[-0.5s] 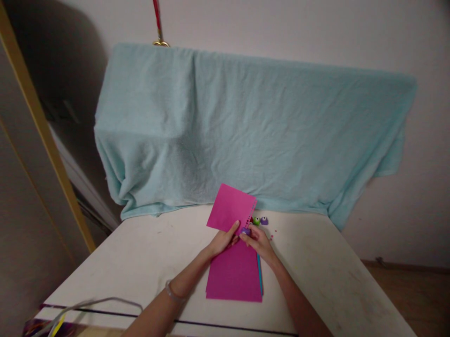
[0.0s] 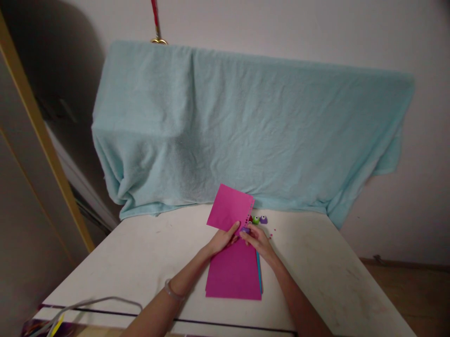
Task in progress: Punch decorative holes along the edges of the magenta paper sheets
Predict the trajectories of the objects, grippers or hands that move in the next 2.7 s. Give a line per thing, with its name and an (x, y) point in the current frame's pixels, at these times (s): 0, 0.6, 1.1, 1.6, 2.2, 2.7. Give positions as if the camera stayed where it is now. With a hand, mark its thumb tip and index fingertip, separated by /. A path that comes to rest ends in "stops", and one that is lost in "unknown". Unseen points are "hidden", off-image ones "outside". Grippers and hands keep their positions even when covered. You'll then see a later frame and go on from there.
small purple craft punch: (245, 230) (246, 229) (247, 229) (247, 229) (252, 224) (261, 220)
right hand: (242, 234)/(242, 232) (244, 231)/(243, 233) (244, 231)/(244, 234) (244, 230)/(244, 232) (253, 221)/(247, 224) (268, 215)/(254, 223)

